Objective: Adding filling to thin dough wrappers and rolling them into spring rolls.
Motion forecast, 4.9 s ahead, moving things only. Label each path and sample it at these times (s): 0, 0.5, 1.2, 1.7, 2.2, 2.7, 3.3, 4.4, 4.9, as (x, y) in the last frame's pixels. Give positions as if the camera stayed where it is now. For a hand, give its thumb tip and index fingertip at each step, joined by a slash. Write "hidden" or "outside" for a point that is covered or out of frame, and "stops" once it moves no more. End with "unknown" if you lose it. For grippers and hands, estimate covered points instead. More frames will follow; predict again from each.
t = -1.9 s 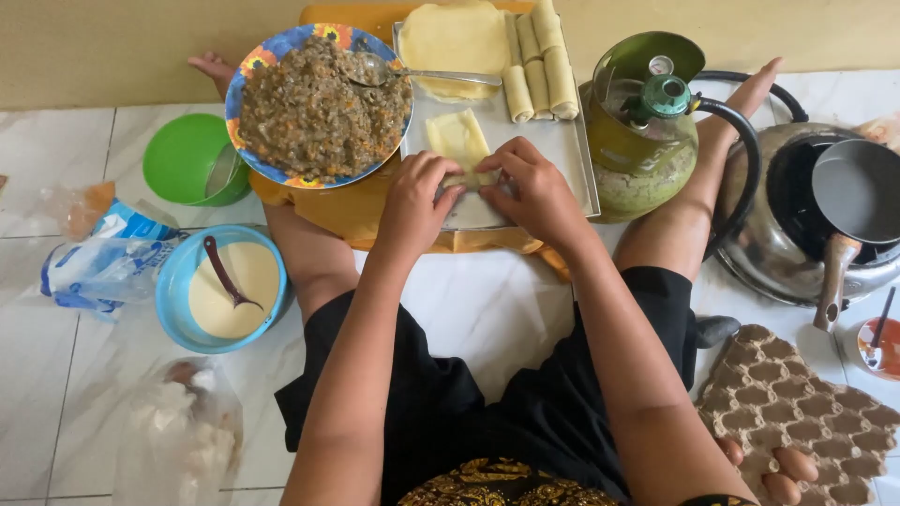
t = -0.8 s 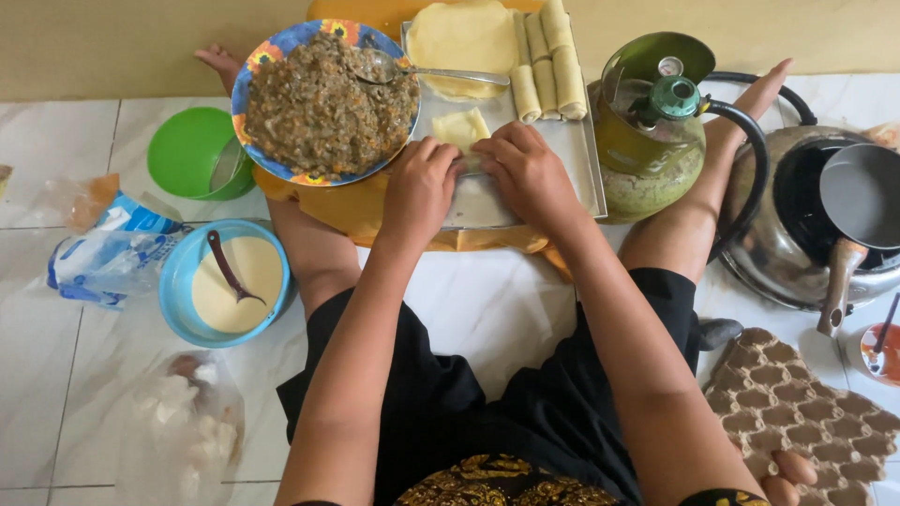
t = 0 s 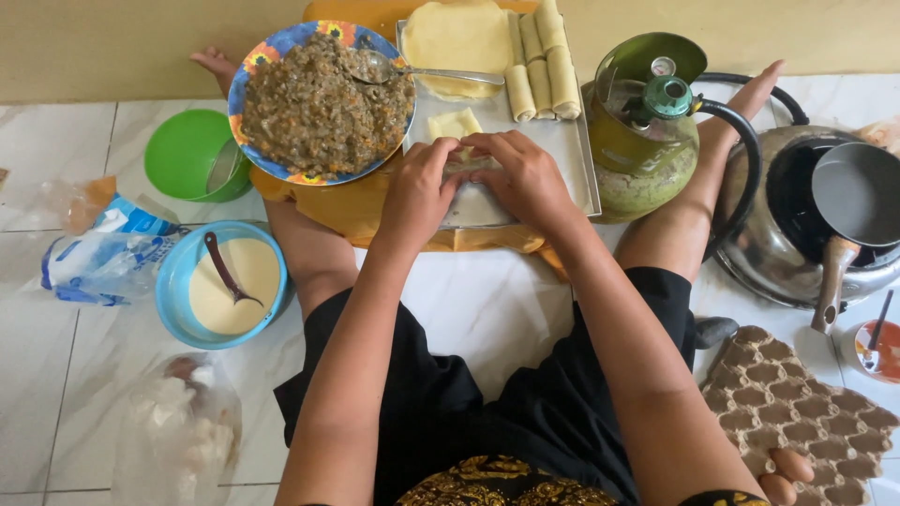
left hand: (463, 179)/(458, 149) (467, 181)/(458, 153) (461, 176)/(465, 156) (460, 167)/(473, 156) (472, 183)/(473, 183) (462, 181)/(459, 171) (467, 179)/(470, 173) (470, 182)/(470, 175) (470, 184)/(471, 182)
right hand: (472, 177)/(469, 142) (471, 178)/(470, 144) (484, 166)/(482, 163) (518, 151)/(500, 139) (516, 149)/(500, 147) (485, 175)/(486, 170) (504, 170)/(503, 153) (486, 166)/(490, 128) (505, 158)/(489, 141)

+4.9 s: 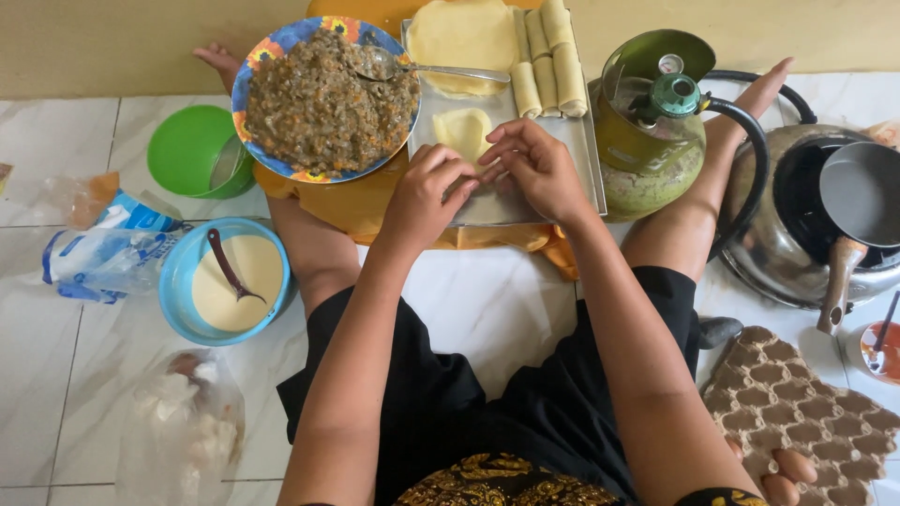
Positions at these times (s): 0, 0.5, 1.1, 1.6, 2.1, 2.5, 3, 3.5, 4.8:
left hand: (474, 182)/(475, 179) (474, 183)/(469, 183) (474, 181)/(472, 183) (470, 179)/(470, 182) (449, 173)/(468, 168) (447, 177)/(470, 173) (455, 176)/(472, 166) (453, 176)/(470, 149) (457, 177)/(469, 154)
right hand: (509, 155)/(493, 138) (500, 159)/(489, 147) (497, 141)/(480, 119) (494, 136)/(481, 105) (487, 160)/(488, 125) (496, 174)/(483, 166) (493, 176)/(482, 161) (490, 179)/(480, 168) (484, 206)/(484, 175)

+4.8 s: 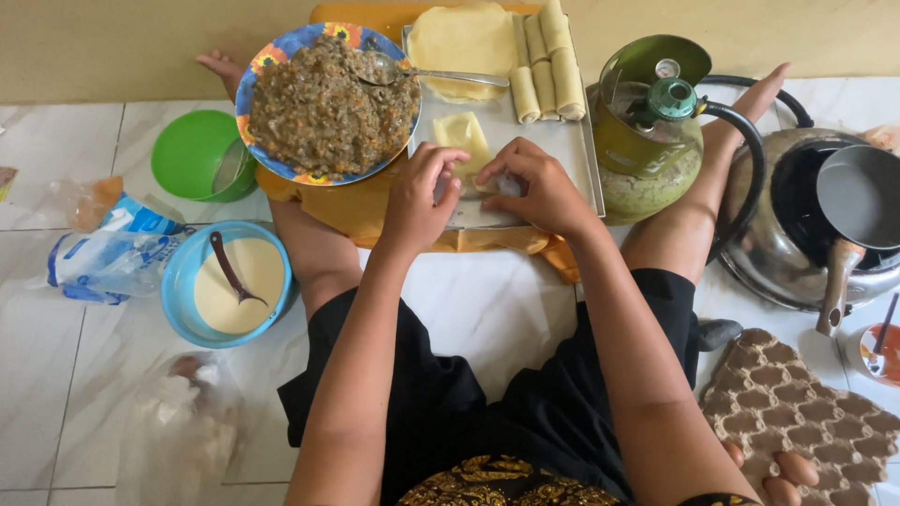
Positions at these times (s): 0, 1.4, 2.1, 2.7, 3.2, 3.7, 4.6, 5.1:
left hand: (457, 180)/(469, 158) (458, 180)/(465, 160) (448, 166)/(460, 159) (451, 174)/(454, 143) (461, 178)/(457, 140) (458, 171)/(458, 150) (451, 163)/(453, 145) (459, 177)/(459, 149)
right hand: (484, 209)/(483, 179) (481, 175)/(476, 160) (480, 164)/(471, 158) (479, 175)/(465, 161) (478, 180)/(469, 147) (479, 167)/(468, 147) (487, 167)/(469, 158) (488, 183)/(466, 144)

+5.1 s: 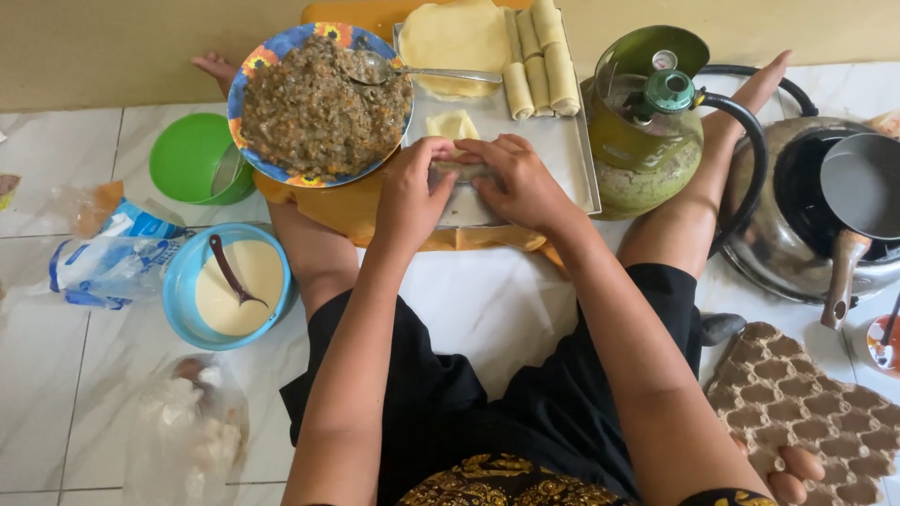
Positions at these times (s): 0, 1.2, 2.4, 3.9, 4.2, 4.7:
right hand: (483, 183)/(460, 144) (472, 175)/(477, 158) (477, 115)/(471, 109) (482, 177)/(474, 159) (477, 176)/(471, 160) (470, 180)/(466, 158)

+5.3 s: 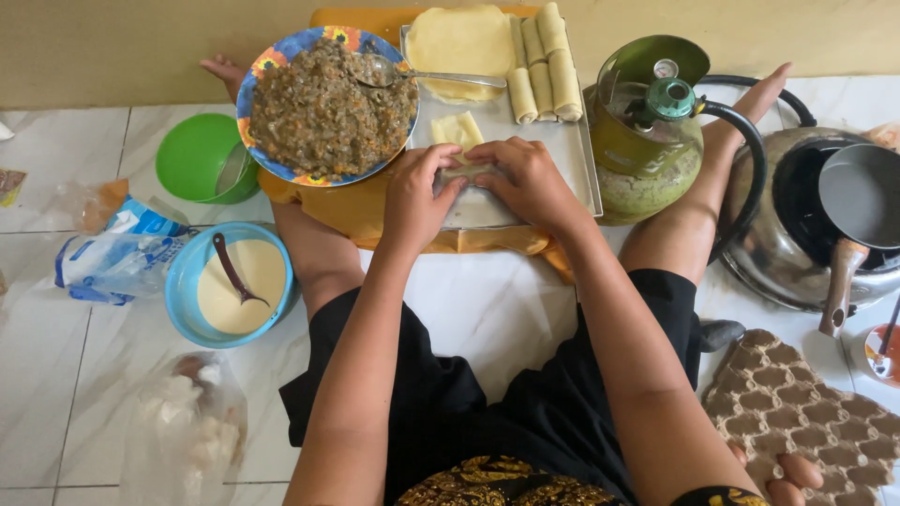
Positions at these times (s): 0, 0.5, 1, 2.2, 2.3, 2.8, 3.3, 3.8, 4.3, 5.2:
right hand: (476, 179)/(470, 156) (481, 175)/(474, 151) (483, 174)/(476, 156) (473, 176)/(471, 164) (469, 186)/(469, 160) (469, 179)/(470, 165) (472, 176)/(470, 167) (471, 176)/(468, 164) (472, 177)/(469, 164) (486, 163)/(480, 160)

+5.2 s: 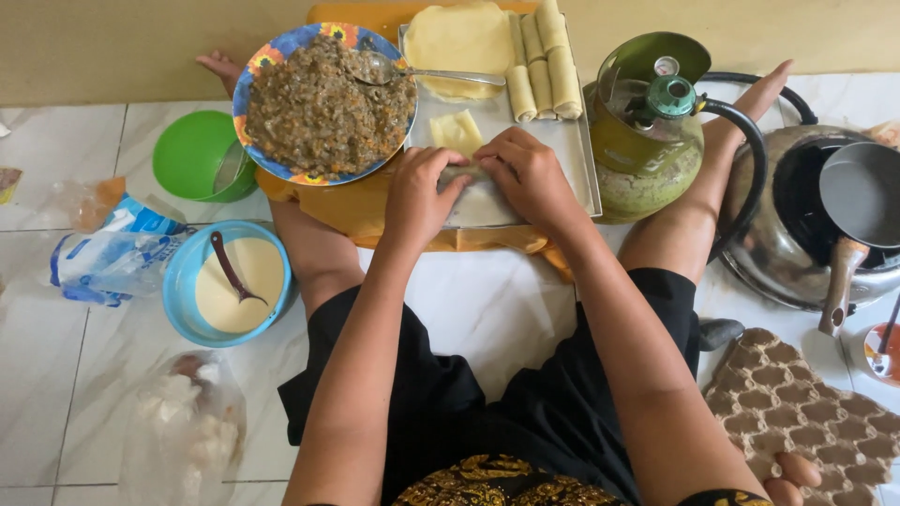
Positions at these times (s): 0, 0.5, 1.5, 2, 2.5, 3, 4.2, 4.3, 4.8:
left hand: (469, 184)/(464, 167) (458, 170)/(458, 155) (462, 178)/(458, 167) (451, 173)/(457, 162) (459, 176)/(454, 160) (448, 172)/(453, 156) (454, 180)/(451, 157) stops
right hand: (486, 162)/(479, 158) (477, 171)/(476, 154) (476, 170)/(475, 158) (486, 162)/(478, 158) (483, 176)/(473, 166) (475, 185)/(470, 162) (476, 184)/(476, 162) (479, 178)/(476, 159) (477, 166)/(471, 149)

